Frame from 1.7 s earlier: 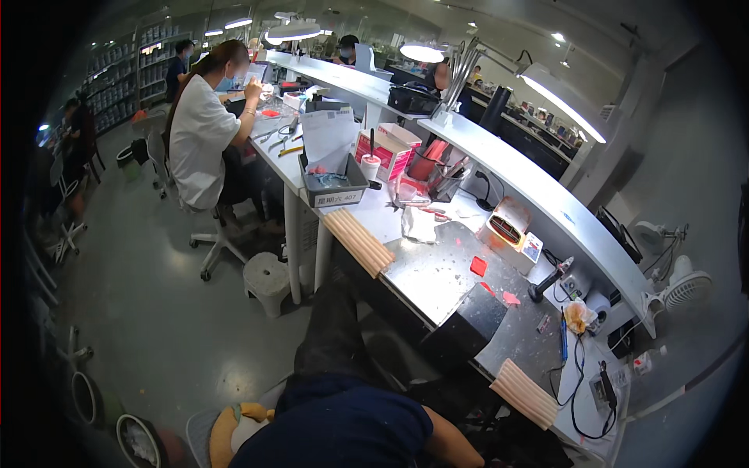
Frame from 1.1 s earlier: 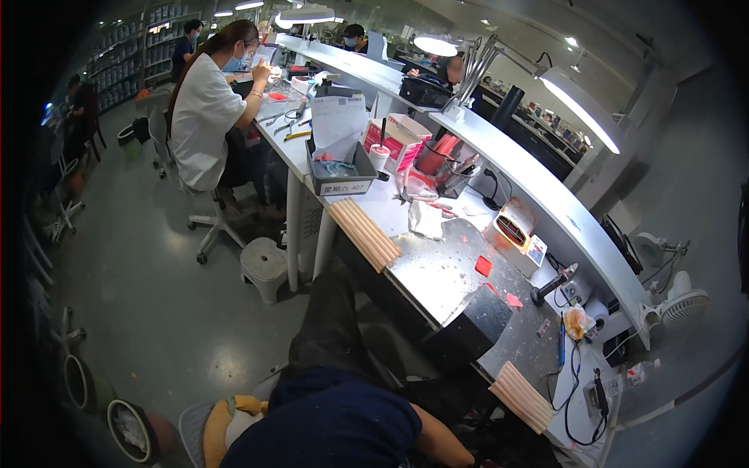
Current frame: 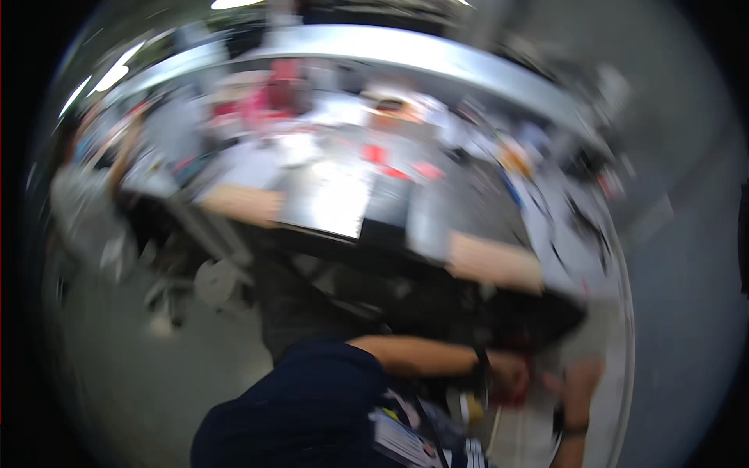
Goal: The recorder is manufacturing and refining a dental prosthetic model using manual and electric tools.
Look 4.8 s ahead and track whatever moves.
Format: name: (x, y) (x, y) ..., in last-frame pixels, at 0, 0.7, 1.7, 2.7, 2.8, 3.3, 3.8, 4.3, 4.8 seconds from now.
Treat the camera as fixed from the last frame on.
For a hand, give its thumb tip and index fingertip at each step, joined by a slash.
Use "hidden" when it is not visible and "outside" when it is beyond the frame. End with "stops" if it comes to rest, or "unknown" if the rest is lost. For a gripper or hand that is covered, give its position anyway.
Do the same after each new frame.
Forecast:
dental articulator with denture casts: (489, 393) (484, 390) (508, 370) (322, 170) stops
black butane torch: (462, 135) (462, 135) (462, 135) (435, 120) (409, 118) (368, 130) (390, 110) (459, 124) (458, 125)
white tissue: (297, 149) hidden hidden hidden hidden (292, 191) (317, 159) (328, 171) (280, 131)
left hand: (513, 391)/(510, 392) (523, 376)/(519, 374) (544, 344)/(544, 341) (322, 134)/(328, 145) (322, 144)/(325, 150) (285, 166)/(281, 158) (305, 128)/(301, 127) (330, 143)/(323, 138) (278, 116)/(282, 112)
right hand: (545, 378)/(567, 364) (533, 372)/(557, 372) (546, 382)/(564, 376) (422, 114)/(430, 117) (399, 100)/(404, 117) (356, 119)/(366, 142) (386, 95)/(389, 122) (467, 103)/(454, 123) (470, 112)/(469, 115)

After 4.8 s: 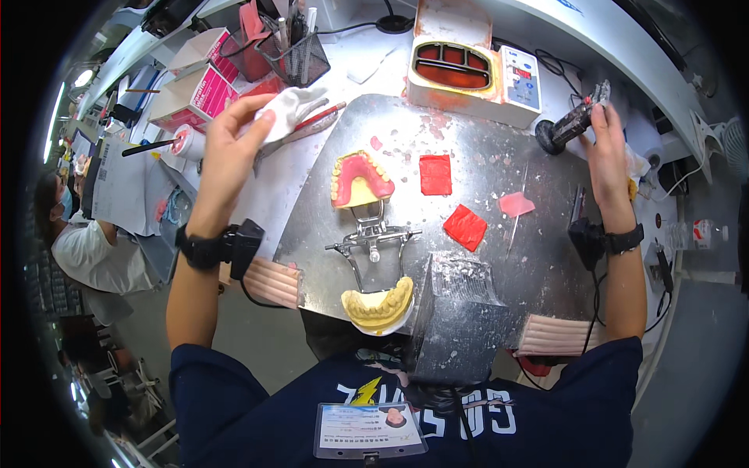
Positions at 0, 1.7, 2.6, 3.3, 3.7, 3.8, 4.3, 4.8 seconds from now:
dental articulator with denture casts: (372, 240) (363, 237) (355, 213) (334, 204) (306, 259) (301, 318) (363, 401) (371, 394)
white tissue: (287, 112) (265, 119) stops
red articulating paper: (465, 227) (405, 248) (433, 227) (455, 229) stops
left hand: (270, 121)/(277, 107) (351, 277)/(394, 249) (323, 259)/(320, 162) (324, 163)/(297, 121) (309, 229)/(284, 183) (320, 298)/(304, 264) (388, 382)/(396, 379) (400, 378)/(405, 374)
right hand: (596, 108)/(587, 99) (400, 229)/(383, 202) (458, 207)/(441, 165) (520, 369)/(526, 365) (514, 342)/(521, 339) (512, 347)/(518, 344) (514, 380)/(515, 377) (463, 394)/(468, 389)

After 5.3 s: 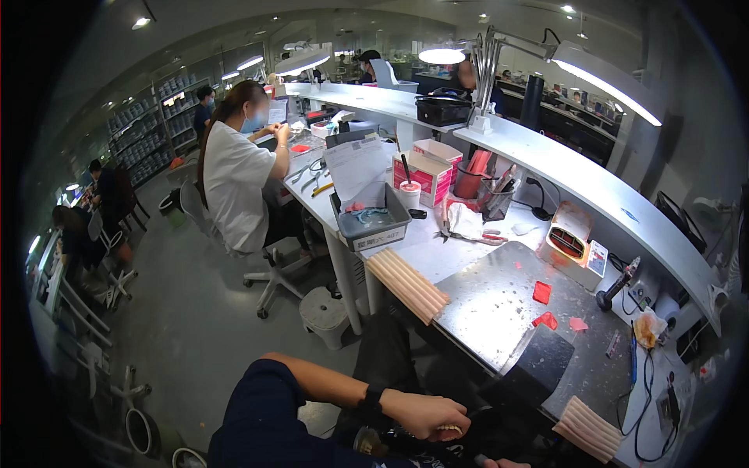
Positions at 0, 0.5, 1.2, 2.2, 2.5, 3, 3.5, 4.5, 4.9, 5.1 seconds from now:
dental articulator with denture casts: (404, 440) (409, 446) (417, 444) (417, 431) (415, 431) (414, 424) (404, 422) hidden hidden (377, 421)
gray air blow nozzle with hose: hidden (475, 465) (471, 461) outside outside outside outside outside (565, 466) (581, 463)
left hand: (442, 440)/(448, 435) (438, 443)/(454, 439) (430, 444)/(454, 441) (426, 429)/(452, 424) (426, 424)/(451, 422) (427, 415)/(452, 412) (421, 410)/(444, 408) (523, 419)/(518, 421) (449, 389)/(458, 376) (419, 401)/(446, 389)
right hand: (487, 461)/(487, 462) (474, 461)/outside (482, 464)/outside outside outside outside unknown

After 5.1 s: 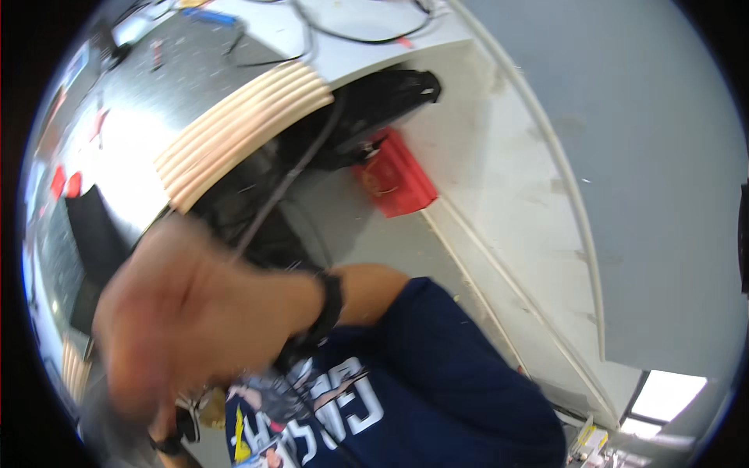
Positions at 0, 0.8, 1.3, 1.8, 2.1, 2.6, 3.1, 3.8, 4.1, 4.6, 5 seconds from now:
dental articulator with denture casts: (199, 407) (202, 369) (155, 401) hidden (50, 249) hidden (41, 250) (57, 250) (58, 244) (59, 235) (57, 247)
gray air blow nozzle with hose: (111, 421) (216, 311) (321, 211) hidden hidden hidden hidden hidden hidden hidden hidden
red articulating paper: (74, 185) (74, 185) (74, 185) (74, 185) (74, 185) (84, 186) (67, 235) (81, 228) (84, 228) (95, 197) (95, 197)
left hand: (175, 350)/(156, 323) (204, 345)/(194, 319) (146, 368)/(124, 350) unknown
right hand: (137, 349)/(154, 377) (209, 321)/(241, 306) (317, 233)/(322, 216) (200, 66)/(195, 67) outside (102, 167)/(101, 155) (75, 217)/(65, 211) (80, 221)/(68, 218) (80, 217)/(70, 216) outside outside

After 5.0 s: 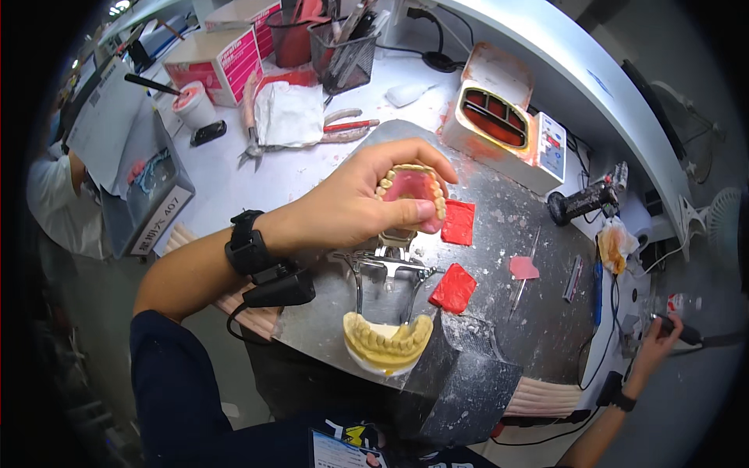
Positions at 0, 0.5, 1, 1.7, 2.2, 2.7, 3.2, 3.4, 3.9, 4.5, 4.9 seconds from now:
dental articulator with denture casts: (392, 263) (381, 284) (384, 286) (384, 291) (384, 289) (383, 290) (383, 284) (378, 291) (360, 311) (349, 325) (357, 278)
black electric rotary handpiece: (681, 330) (619, 254) (526, 236) (527, 232) (535, 238) (537, 260) (572, 239) (553, 205) (461, 241) (494, 287) (501, 296)
left hand: (436, 210)/(445, 182) (436, 224)/(445, 220) (435, 227)/(452, 220) (431, 230)/(446, 226) (431, 232)/(447, 226) (429, 231)/(446, 224) (426, 232)/(440, 219) (395, 257)/(410, 214) (333, 390)/(368, 238) (346, 360)/(338, 289) (356, 330)/(337, 208)
right hand: (661, 316)/(666, 313) (590, 214)/(608, 197) (469, 242)/(490, 208) (466, 234)/(495, 210) (464, 238)/(494, 212) (453, 246)/(483, 222) (515, 213)/(535, 198) (484, 171)/(480, 171) (385, 278)/(373, 222) (418, 302)/(421, 241) (465, 291)/(477, 263)

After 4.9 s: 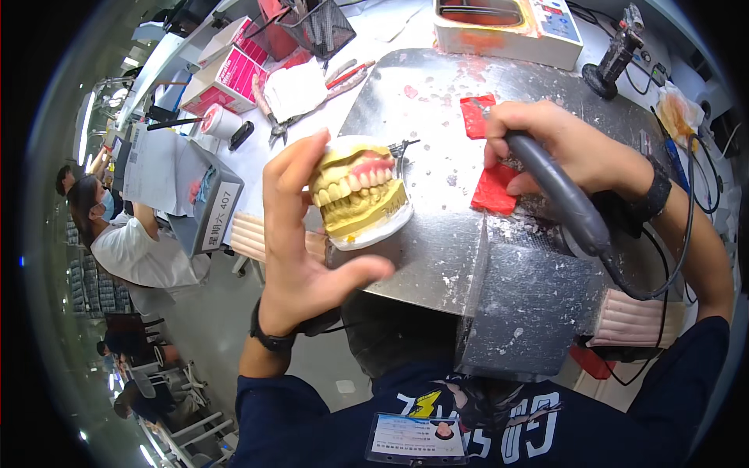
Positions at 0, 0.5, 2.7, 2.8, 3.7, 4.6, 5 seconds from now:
dental articulator with denture casts: (360, 193) (363, 191) (398, 173) (390, 174) (400, 209) stops
red articulating paper: (496, 190) (496, 181) (485, 137) (477, 137) (435, 134) stops
black electric rotary handpiece: (552, 187) (536, 172) (543, 140) (539, 140) (486, 169) (490, 176) (495, 161)
left hand: (379, 249)/(318, 136) (324, 212)/(359, 125) (395, 184)/(428, 89) (346, 156)/(408, 84) (415, 145)/(428, 122) (411, 143)/(418, 122) (412, 145)/(421, 122)
right hand: (514, 193)/(510, 153) (501, 170)/(497, 140) (503, 142)/(514, 114) (490, 131)/(498, 100) (434, 162)/(438, 135) (429, 152)/(431, 138) (427, 154)/(430, 133)

